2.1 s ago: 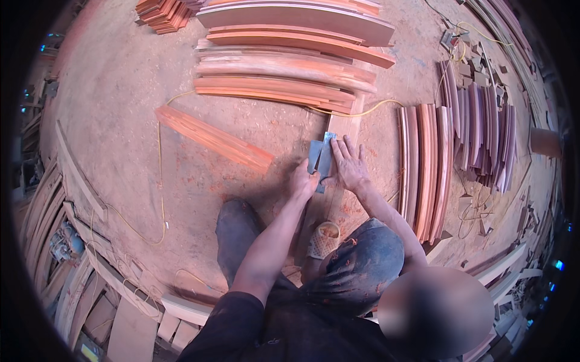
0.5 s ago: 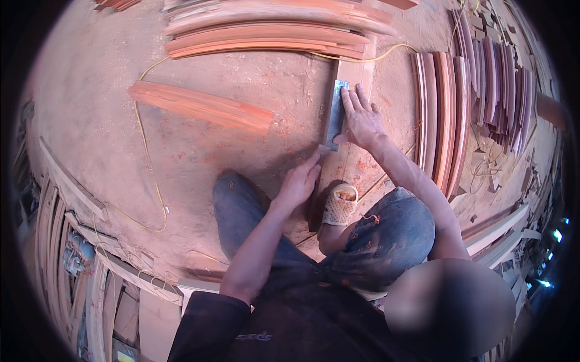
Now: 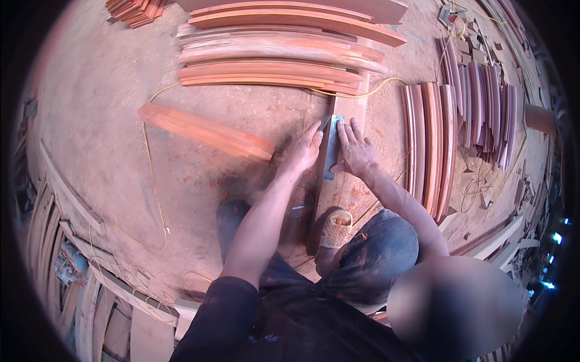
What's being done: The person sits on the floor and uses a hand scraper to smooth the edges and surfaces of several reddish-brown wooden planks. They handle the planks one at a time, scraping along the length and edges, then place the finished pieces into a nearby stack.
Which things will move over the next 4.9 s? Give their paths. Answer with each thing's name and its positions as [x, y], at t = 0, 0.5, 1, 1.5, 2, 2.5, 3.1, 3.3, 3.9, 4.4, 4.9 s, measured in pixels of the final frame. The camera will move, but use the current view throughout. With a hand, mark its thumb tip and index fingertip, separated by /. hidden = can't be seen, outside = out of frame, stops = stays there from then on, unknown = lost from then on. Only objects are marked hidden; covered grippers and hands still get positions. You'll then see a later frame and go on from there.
pointed metal sharpening tool: [320, 131] [320, 150] [303, 174] [323, 130] [315, 185] [312, 165] [312, 157] [323, 128] [313, 183] [322, 130] [318, 154]
left hand: [320, 135]/[317, 124] [321, 155]/[320, 144] [309, 177]/[308, 163] [324, 133]/[323, 124] [315, 194]/[315, 180] [321, 173]/[302, 152] [318, 159]/[305, 141] [323, 135]/[320, 124] [313, 189]/[315, 179] [320, 137]/[319, 124] [317, 161]/[317, 146]

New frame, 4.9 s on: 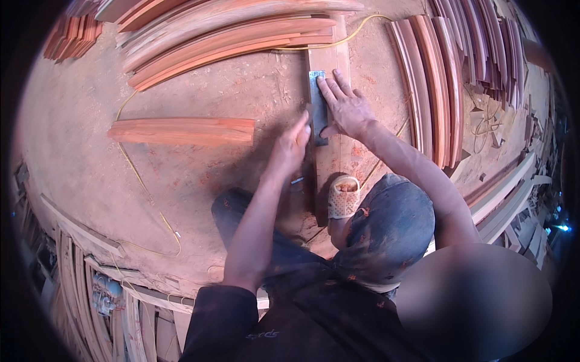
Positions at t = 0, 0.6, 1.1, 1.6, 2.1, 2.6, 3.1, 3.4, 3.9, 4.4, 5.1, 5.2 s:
flat metal scraper blade: [318, 108] [323, 104] [232, 167] [200, 201] [205, 210] [193, 209] [186, 220] [191, 189] [186, 146] [305, 277] [191, 158] [196, 168]
pointed metal sharpening tool: [305, 118] [246, 188] [214, 229] stops
reddish-brown moulded wooden plank: [181, 130] [181, 130] [181, 130] [181, 130] [177, 121] [213, 175] [234, 166] [246, 200] [246, 209] [251, 205] [252, 208] [252, 211]
left hand: [305, 126]/[303, 110] [219, 184]/[210, 176] [235, 176]/[226, 159] [186, 190]/[186, 179] [222, 221]/[219, 214] [211, 218]/[206, 208] [193, 215]/[196, 203] [185, 174]/[186, 162] [193, 147]/[195, 138] [296, 254]/[302, 226] [195, 152]/[195, 140] [201, 161]/[201, 148]
right hand: [329, 134]/[322, 79] [327, 120]/[319, 111] [234, 151]/[233, 146] [239, 123]/[251, 107] [249, 131]/[250, 112] [285, 185]/[289, 158] [334, 139]/[327, 115] [342, 192]/[340, 150] [383, 188]/[358, 161] [370, 189]/[339, 170] [365, 200]/[338, 173] [362, 205]/[335, 182]

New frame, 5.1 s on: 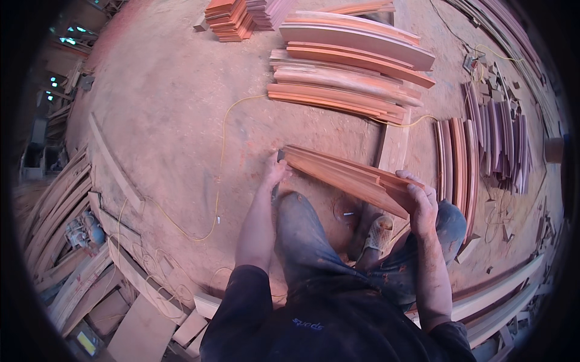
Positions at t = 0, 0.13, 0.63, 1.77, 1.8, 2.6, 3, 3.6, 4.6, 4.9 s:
flat metal scraper blade: [279, 163] [286, 167] [307, 183] [280, 199] [275, 198] [328, 212] [277, 194] [290, 185] [274, 167] [303, 189]
reddish-brown moulded wooden plank: [347, 176] [350, 175] [348, 190] [343, 205] [340, 202] [352, 201] [351, 198] [351, 202] [343, 183] [345, 188]
left hand: [283, 161]/[286, 154] [291, 165]/[294, 158] [318, 190]/[320, 184] [286, 188]/[285, 182] [282, 183]/[283, 180] [334, 214]/[335, 205] [283, 184]/[286, 185] [293, 185]/[293, 185] [277, 168]/[280, 169] [300, 186]/[304, 186]
right hand: [411, 185]/[398, 175] [410, 186]/[396, 176] [398, 190]/[388, 181] [391, 210]/[384, 199] [391, 211]/[385, 199] [383, 215]/[377, 202] [385, 212]/[380, 199] [379, 224]/[375, 209] [395, 211]/[389, 199] [394, 213]/[387, 201]

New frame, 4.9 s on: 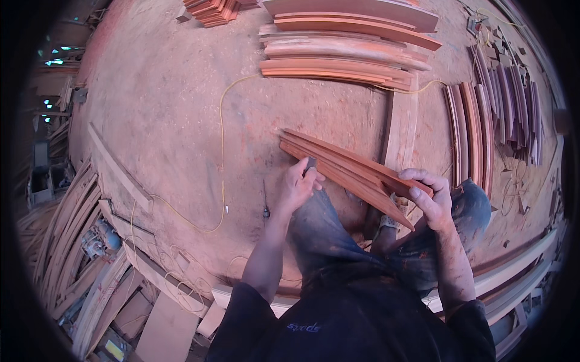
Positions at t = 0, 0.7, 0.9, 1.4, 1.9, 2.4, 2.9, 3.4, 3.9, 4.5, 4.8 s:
flat metal scraper blade: [309, 168] [290, 162] [347, 188] [278, 165] [427, 238] [284, 142] [327, 173] [405, 234] [325, 186] [401, 269] [335, 241]
reddish-brown moulded wooden plank: [351, 172] [352, 175] [353, 174] [348, 168] [350, 168] [353, 160] [351, 162] [348, 180] [355, 186] [357, 174] [366, 156]
left hand: [306, 166]/[311, 165] [303, 157]/[303, 151] [351, 195]/[349, 180] [281, 151]/[284, 146] [409, 231]/[414, 208] [290, 144]/[289, 136] [369, 192]/[371, 178] [394, 233]/[401, 213] [331, 188]/[331, 180] [384, 253]/[394, 240] [333, 217]/[339, 207]
right hand: [410, 192]/[402, 178] [404, 191]/[397, 178] [405, 187]/[398, 175] [413, 182]/[405, 171] [417, 176]/[406, 168] [431, 166]/[418, 158] [423, 168]/[407, 163] [403, 182]/[390, 174] [385, 191]/[377, 182] [401, 167]/[388, 163] [422, 152]/[410, 147]

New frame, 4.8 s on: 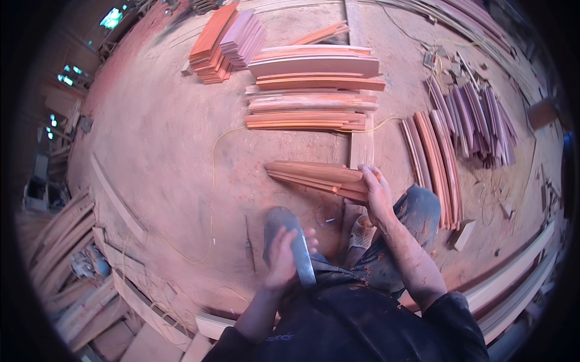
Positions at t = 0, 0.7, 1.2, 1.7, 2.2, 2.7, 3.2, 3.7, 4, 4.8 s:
flat metal scraper blade: [300, 251] [325, 215] [341, 189] [353, 198] [391, 222] [312, 191] [277, 185] [308, 193] [279, 184] hidden
reddish-brown moulded wooden plank: [319, 178] [313, 179] [310, 181] [311, 180] [312, 182] [311, 183] [311, 186] [308, 188] [310, 185] [304, 201]
left hand: [297, 229]/[302, 223] [363, 219]/[364, 198] [330, 199]/[327, 179] [339, 208]/[335, 184] [357, 225]/[358, 202] [320, 213]/[317, 188] [288, 196]/[280, 177] [309, 211]/[305, 188] [287, 193]/[279, 177] [281, 185]/[287, 186]
right hand: [364, 168]/[357, 168] [364, 176]/[360, 170] [362, 179]/[358, 173] [363, 177]/[359, 171] [358, 182]/[355, 173] [355, 182]/[352, 174] [351, 188]/[348, 179] [347, 194]/[344, 183] [353, 188]/[349, 180] [337, 225]/[333, 212]

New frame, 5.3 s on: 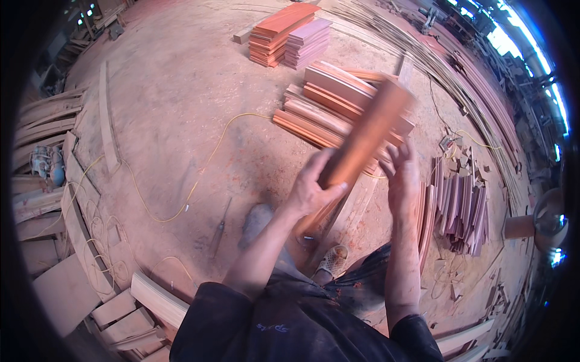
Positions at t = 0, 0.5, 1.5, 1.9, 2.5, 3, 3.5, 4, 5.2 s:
flat metal scraper blade: hidden [280, 183] [320, 191] [294, 191] [303, 189] [312, 184] [338, 201] [278, 192] [281, 194]
reddish-brown moulded wooden plank: [355, 152] [349, 197] [358, 211] [357, 212] [359, 213] [360, 213] [357, 214] [350, 215] [349, 218]
left hand: [340, 185]/[331, 150] [280, 190]/[282, 191] [317, 194]/[318, 186] [298, 186]/[297, 185] [312, 185]/[312, 187] [317, 186]/[316, 186] [333, 203]/[334, 201] [286, 185]/[288, 185] [287, 188]/[289, 186]
right hand: [403, 167]/[400, 144] [405, 211]/[406, 193] [421, 227]/[409, 222] [418, 227]/[404, 222] [421, 228]/[404, 224] [420, 227]/[403, 223] [416, 227]/[402, 223] [407, 228]/[393, 231] [401, 235]/[390, 236]

